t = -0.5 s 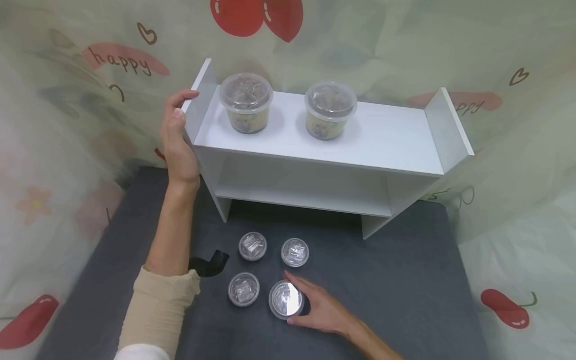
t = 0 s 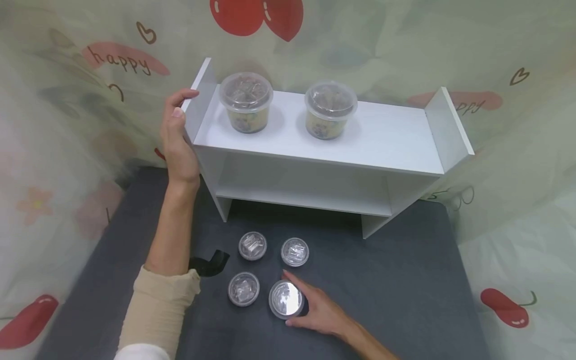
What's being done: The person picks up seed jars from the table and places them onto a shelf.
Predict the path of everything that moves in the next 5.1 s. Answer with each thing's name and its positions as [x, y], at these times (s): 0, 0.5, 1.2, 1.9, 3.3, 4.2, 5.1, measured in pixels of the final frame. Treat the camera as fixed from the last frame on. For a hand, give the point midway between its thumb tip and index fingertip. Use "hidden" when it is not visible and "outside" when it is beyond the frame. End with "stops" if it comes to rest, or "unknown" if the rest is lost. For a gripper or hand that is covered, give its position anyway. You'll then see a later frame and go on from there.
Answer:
large clear seed jar with yellow label: [286, 299] [286, 299] [286, 295] [292, 288] [315, 250] [332, 224] [362, 193]
right hand: [287, 292] [285, 294] [285, 290] [291, 284] [314, 245] [331, 219] [361, 187]

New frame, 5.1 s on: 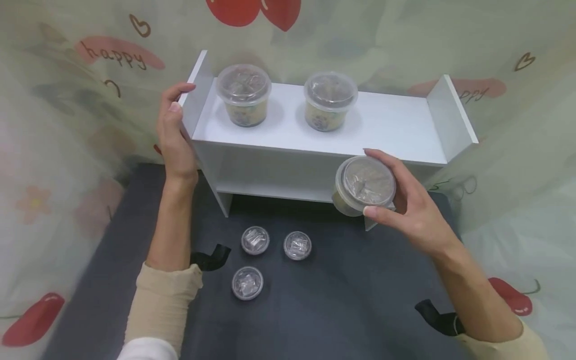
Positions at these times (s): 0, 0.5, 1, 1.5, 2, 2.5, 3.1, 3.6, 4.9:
large clear seed jar with yellow label: [364, 186] [385, 164] [400, 135] [405, 114] [397, 110] [393, 107] stops
left hand: [190, 100] [190, 99] [190, 100] [191, 100] [190, 99] [190, 99] [190, 98] [189, 97] [172, 129]
right hand: [363, 180] [383, 157] [404, 129] [407, 111] [404, 103] [402, 99] [405, 99] [405, 99] [446, 95]

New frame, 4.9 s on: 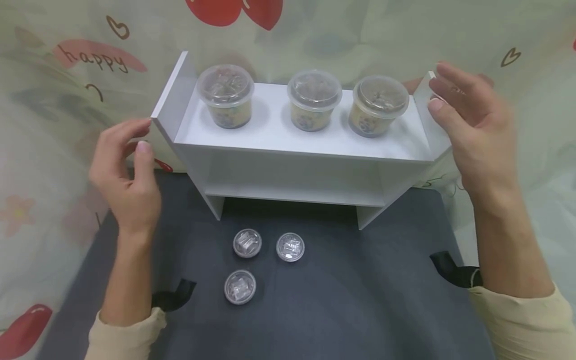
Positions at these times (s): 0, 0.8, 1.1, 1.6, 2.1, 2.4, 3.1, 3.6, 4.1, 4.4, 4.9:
left hand: [149, 131] [169, 180] [183, 197] [204, 218] [215, 233] [221, 245] [233, 264] [240, 276] [243, 283] stops
right hand: [429, 91] [446, 101] [439, 108] [438, 115] stops

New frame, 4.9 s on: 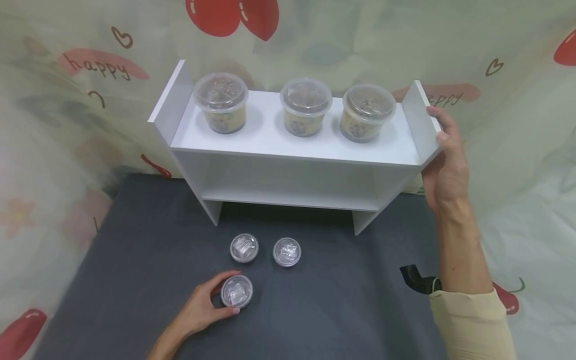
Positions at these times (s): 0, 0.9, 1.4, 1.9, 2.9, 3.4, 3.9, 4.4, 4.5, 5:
small clear seed jar with red label: [237, 292] [239, 290] [237, 284] [235, 275] [233, 254] [229, 235] [230, 219] [233, 202] [233, 199] [233, 188]
left hand: [240, 287] [245, 285] [243, 277] [240, 270] [235, 248] [228, 232] [228, 217] [230, 199] [231, 197] [229, 185]

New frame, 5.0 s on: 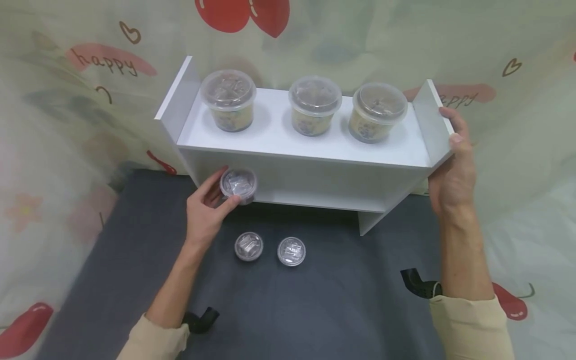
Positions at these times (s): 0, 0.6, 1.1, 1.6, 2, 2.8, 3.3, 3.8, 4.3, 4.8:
left hand: [235, 183] [238, 172] [237, 169] [237, 170] [239, 174] [236, 177] [228, 192] [234, 214] [240, 227] [242, 235]

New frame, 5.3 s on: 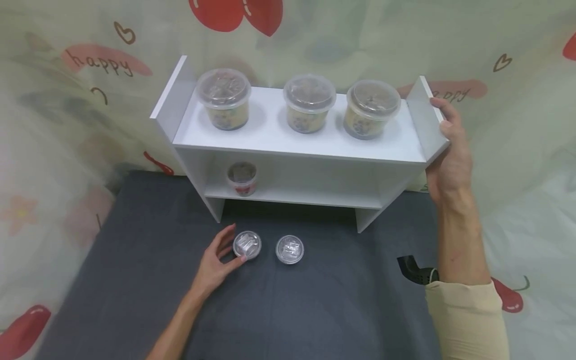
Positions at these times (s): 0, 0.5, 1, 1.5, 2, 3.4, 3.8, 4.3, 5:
small clear seed jar with red label: [247, 245] [247, 245] [248, 245] [247, 245] [247, 243] [250, 241] [253, 240] [259, 232] [272, 220]
left hand: [242, 239] [246, 243] [249, 242] [251, 241] [251, 239] [253, 237] [255, 236] [261, 228] [274, 217]

